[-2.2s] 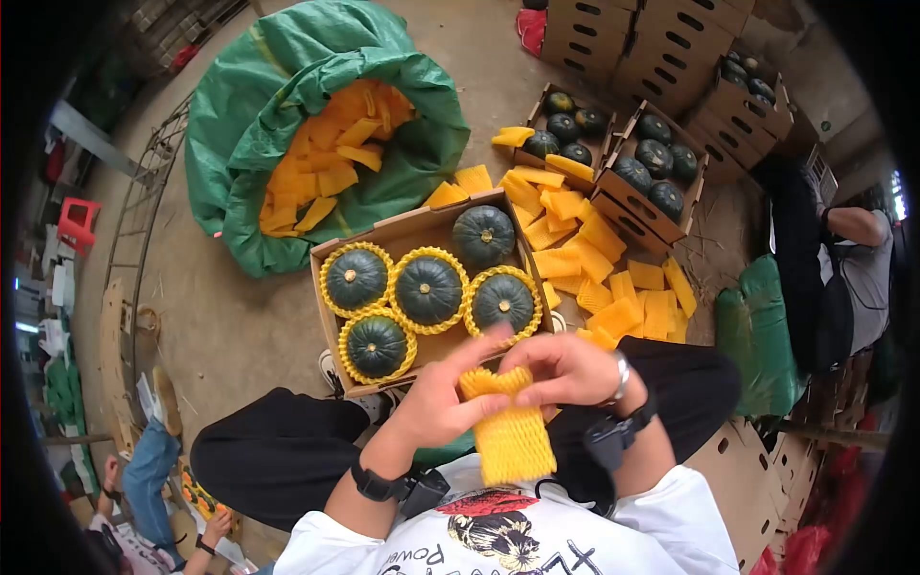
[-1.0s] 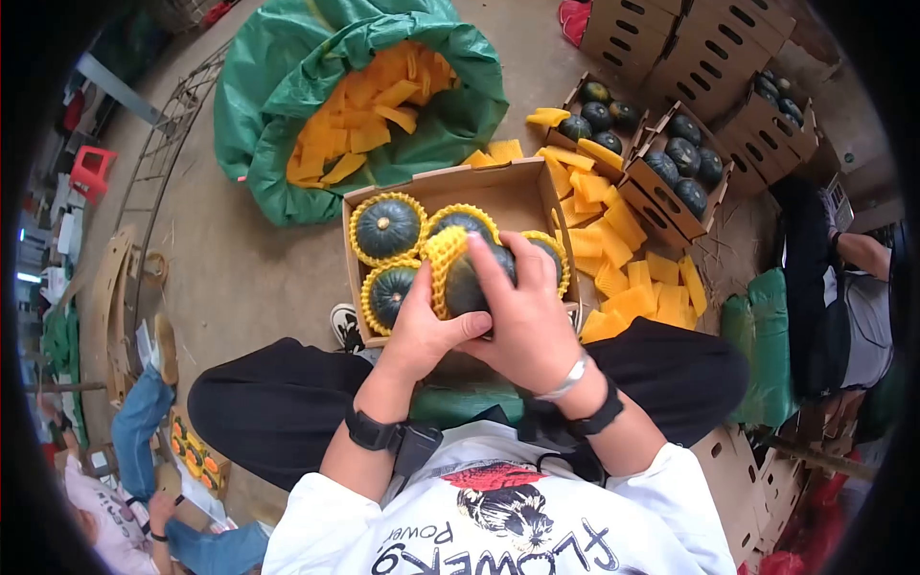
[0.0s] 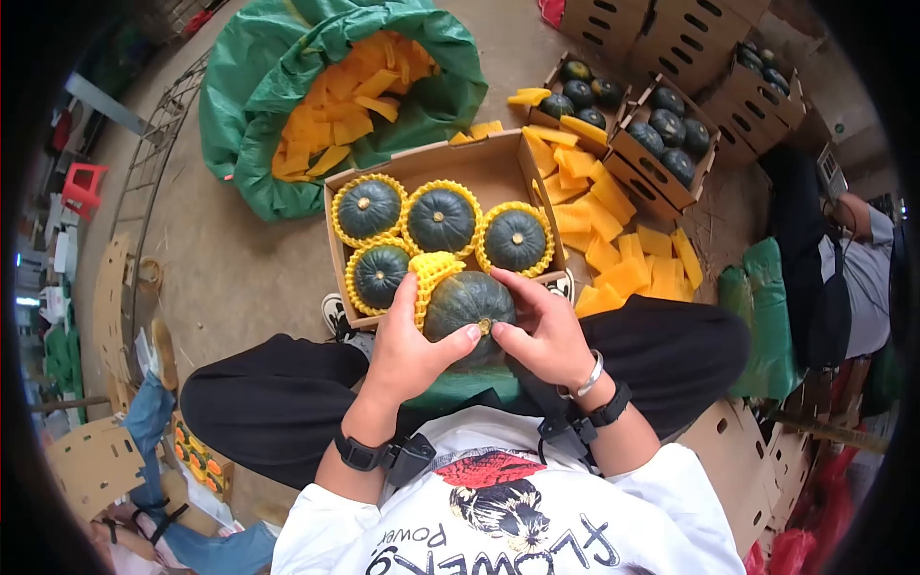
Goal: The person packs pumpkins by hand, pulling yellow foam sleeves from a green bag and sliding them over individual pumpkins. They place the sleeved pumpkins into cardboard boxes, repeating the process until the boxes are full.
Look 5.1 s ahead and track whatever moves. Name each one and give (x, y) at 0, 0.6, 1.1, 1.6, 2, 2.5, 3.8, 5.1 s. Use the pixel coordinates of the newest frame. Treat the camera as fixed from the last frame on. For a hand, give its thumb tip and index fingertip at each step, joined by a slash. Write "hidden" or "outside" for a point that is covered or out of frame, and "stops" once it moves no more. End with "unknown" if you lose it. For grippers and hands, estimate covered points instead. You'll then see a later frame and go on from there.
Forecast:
dark green pumpkin: (469, 316) (473, 320) (480, 300) (481, 280) (501, 161) (500, 171) stops
yellow foam net sleeve: (431, 277) (434, 281) (476, 269) (495, 274) (512, 162) (515, 170) (492, 153) (492, 153)
left hand: (477, 329)/(450, 270) (486, 332)/(457, 273) (473, 315)/(450, 257) (516, 313)/(509, 228) (524, 174)/(504, 127) (512, 193)/(499, 152) (440, 297)/(429, 249) (458, 253)/(433, 202)
right hand: (497, 328)/(495, 277) (520, 315)/(504, 287) (530, 267)/(530, 252) (531, 242)/(491, 238) (501, 232)/(515, 223) (556, 252)/(546, 236) (495, 280)/(494, 271) (587, 158)/(585, 115)

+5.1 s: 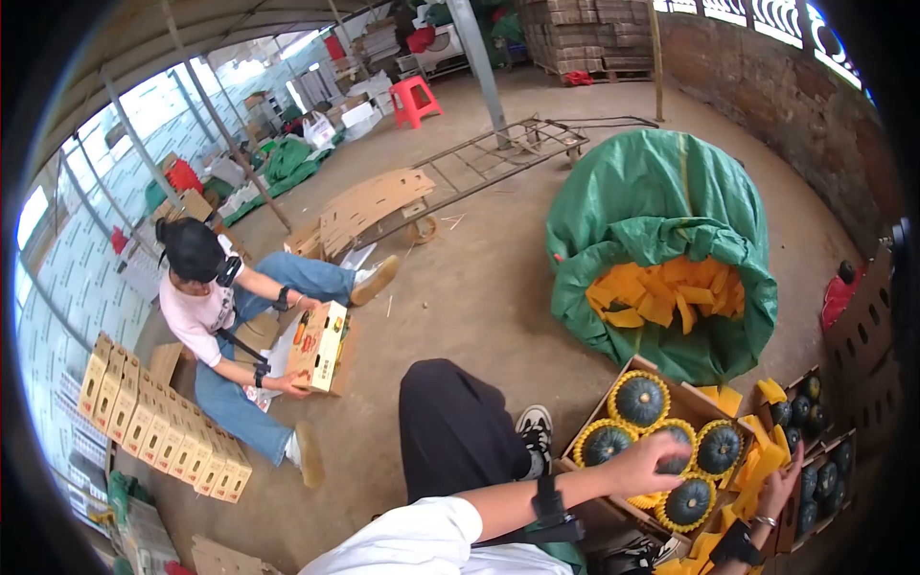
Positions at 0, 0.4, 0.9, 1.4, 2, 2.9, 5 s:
dark green pumpkin: (720, 448) (720, 448) (720, 448) (720, 448) (720, 448) (735, 473) hidden
yellow foam net sleeve: (723, 428) (723, 428) (723, 428) (723, 428) (723, 428) (747, 457) hidden
folded yellow foam sleeve: hidden (605, 539) (673, 469) (701, 398) (679, 402) (699, 425) hidden
left hand: (674, 486)/(690, 446) (644, 522)/(650, 508) (658, 472)/(669, 445) (692, 396)/(702, 385) (642, 370)/(651, 358) (602, 422)/(600, 417) (673, 538)/(675, 511)
right hand: (769, 478)/(792, 446) (628, 542)/(636, 517) (689, 489)/(698, 487) (705, 414)/(711, 409) (681, 418)/(693, 414) (707, 516)/(689, 506) (793, 538)/(789, 542)

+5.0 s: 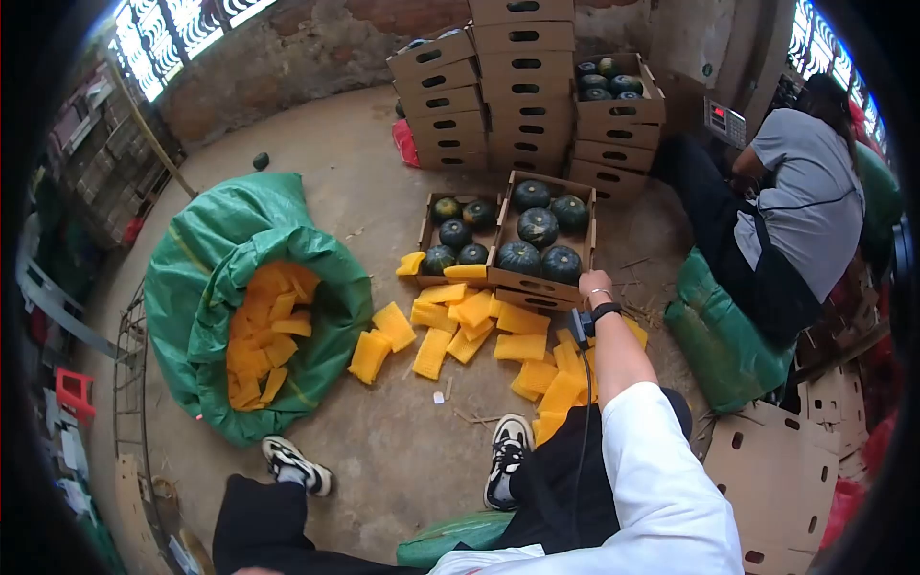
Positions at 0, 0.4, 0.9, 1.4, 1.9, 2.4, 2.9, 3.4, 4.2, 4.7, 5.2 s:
cardboard box with five pumpkins: (543, 236) (497, 307) (392, 448) (396, 447) (391, 439) stops
dark green pumpkin: (538, 226) (504, 297) (390, 446) (390, 444) (386, 438) (381, 439) (381, 439) (374, 454) (391, 475) (393, 432) (383, 438)
dark green pumpkin: (517, 257) (457, 314) (351, 452) (350, 446) (345, 439) stops
dark green pumpkin: (561, 263) (503, 345) (376, 486) (372, 481) (366, 474) stops
dark green pumpkin: (569, 211) (548, 288) (435, 441) (440, 448) (435, 444) stops
dark green pumpkin: (530, 194) (510, 259) (404, 409) stops
yellow foam net sleeve: hidden hidden hidden hidden (527, 335) (436, 539) (405, 473) (353, 464) (396, 473) (402, 429) (382, 436)
yellow foam net sleeve: hidden hidden hidden hidden hidden hidden hidden hidden hidden (353, 315) (400, 406)
left hand: outside/(295, 553) (470, 364)/(450, 366) (353, 489)/(355, 488) (330, 463)/(336, 462) (337, 452)/(328, 445) (400, 524)/(401, 510) (362, 478)/(362, 467) (343, 477)/(330, 453) (354, 492)/(341, 464) (402, 438)/(374, 408) (367, 446)/(350, 426)
right hand: (582, 277)/(586, 279) (508, 379)/(515, 385) (468, 411)/(474, 404) (526, 373)/(548, 364) (511, 358)/(514, 342) (411, 527)/(408, 519) (388, 461)/(383, 451) (357, 435)/(349, 429) (374, 444)/(357, 450) (363, 343)/(356, 323) (396, 395)/(383, 380)

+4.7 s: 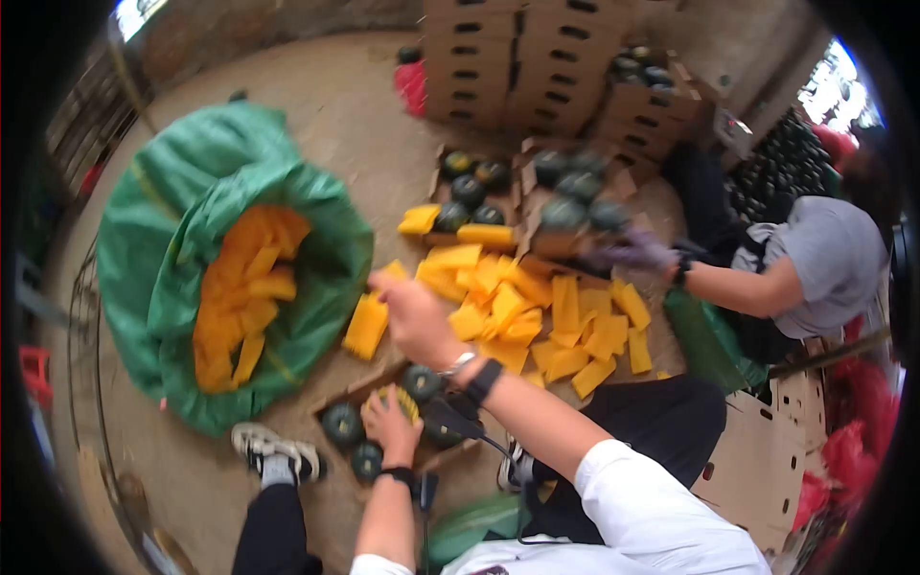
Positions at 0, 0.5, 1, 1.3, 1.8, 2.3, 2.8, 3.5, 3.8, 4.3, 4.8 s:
dark green pumpkin: (342, 424) (342, 424) (342, 424) (342, 424) (335, 428) (375, 478) (401, 482) (349, 420) stops
yellow foam net sleeve: (402, 407) (390, 420) (386, 419) (386, 419) (386, 419) (386, 419) (386, 419) (389, 411) (393, 422) stops
yellow foam net sleeve: (391, 279) (439, 390) (453, 481) (438, 480) (309, 467) (340, 467) (410, 476) (356, 417) (351, 420) stops
yellow foam net sleeve: (367, 326) (367, 326) (367, 326) (367, 326) (367, 326) (367, 326) (367, 326) (367, 326) (366, 327) (410, 502) (447, 485)
left hand: (417, 421)/(384, 388) (397, 441)/(368, 416) (444, 520)/(441, 512) (426, 502)/(421, 485) (323, 469)/(304, 456) (334, 511)/(333, 471) (400, 506)/(360, 469) (365, 433)/(346, 401) (358, 435)/(338, 409) (382, 497)/(364, 471) (424, 538)/(419, 525)
right hand: (399, 315)/(389, 290) (430, 378)/(411, 359) (456, 495)/(445, 490) (439, 476)/(437, 469) (341, 450)/(317, 418) (361, 449)/(354, 453) (394, 447)/(369, 461) (372, 434)/(371, 415) (368, 329)/(368, 307) (378, 494)/(375, 482) (420, 497)/(407, 493)

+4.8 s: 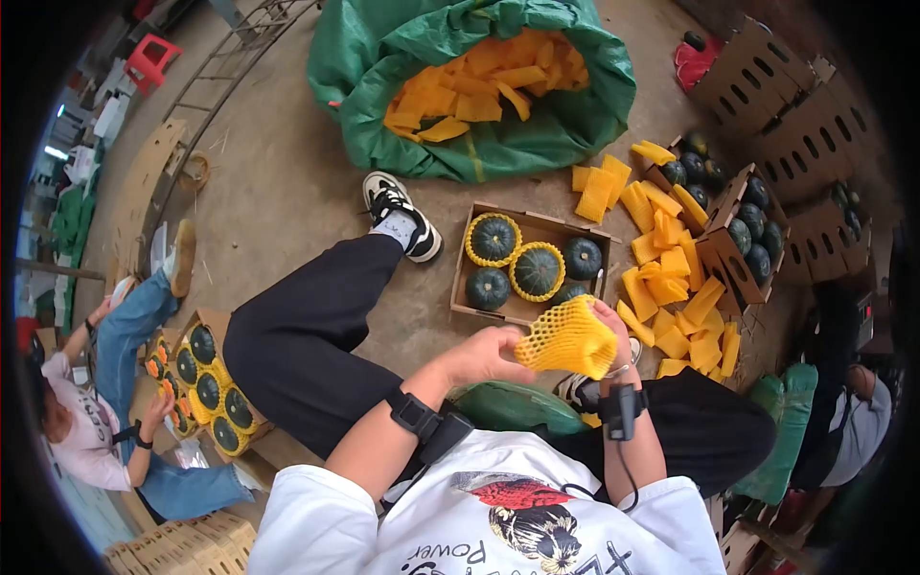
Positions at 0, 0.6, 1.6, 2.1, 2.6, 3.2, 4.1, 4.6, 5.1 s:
dark green pumpkin: (487, 287) (484, 283) (523, 313) (473, 247) (487, 279) stops
dark green pumpkin: (571, 298) (571, 298) (571, 298) (571, 298) (571, 298) (571, 298) (571, 298) (573, 300) (577, 350)
yellow foam net sleeve: (569, 339) (456, 271) (522, 313) (482, 246) (491, 280) stops
yellow foam net sleeve: (595, 196) (595, 196) (595, 196) (595, 196) (595, 196) (600, 189) (547, 352) (508, 296) (557, 309)
left hand: (539, 362)/(536, 350) (452, 272)/(447, 256) (528, 317)/(507, 279) (499, 256)/(469, 219) (502, 298)/(501, 261) (502, 303)/(500, 260) (536, 347)/(533, 333) (510, 304)/(515, 285) (577, 362)/(576, 312)
right hand: (566, 323)/(554, 313) (471, 296)/(481, 269) (556, 289)/(540, 272) (509, 264)/(504, 238) (513, 251)/(500, 226) (611, 192)/(616, 178) (572, 352)/(576, 342) (566, 314)/(583, 278) (600, 304)/(582, 309)

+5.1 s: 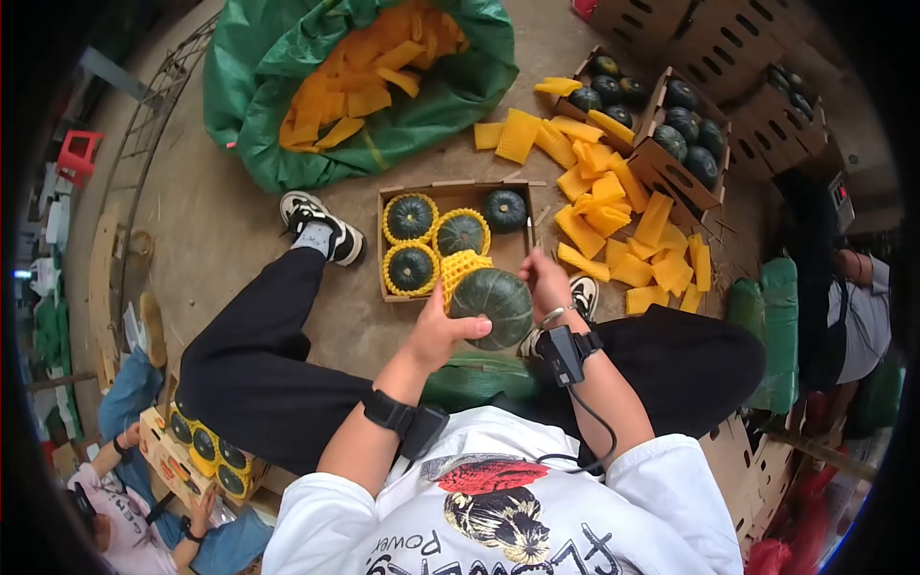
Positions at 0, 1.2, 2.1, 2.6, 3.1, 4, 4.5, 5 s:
dark green pumpkin: (490, 308) (513, 254) (506, 255) (506, 255) (506, 255) (506, 255) hidden hidden
dark green pumpkin: (503, 210) (503, 210) (503, 210) (503, 210) (503, 210) (491, 199) (489, 262) (485, 238)
yellow foam net sleeve: (461, 272) (519, 248) (508, 255) (508, 255) (508, 255) (508, 255) hidden hidden
yellow foam net sleeve: (584, 262) (584, 262) (571, 245) (514, 279) (482, 253) (434, 196) (483, 225) (504, 233)
left hand: (490, 321)/(481, 268) (529, 273)/(520, 230) (486, 247)/(477, 207) (506, 277)/(517, 265) (467, 261)/(471, 255) (455, 213)/(447, 189) (482, 251)/(478, 226) (504, 255)/(493, 203)
right hand: (518, 253)/(502, 263) (535, 276)/(538, 281) (559, 240)/(554, 219) (525, 235)/(518, 236) (496, 255)/(499, 243) (481, 227)/(479, 180) (518, 235)/(513, 237) (522, 223)/(503, 223)

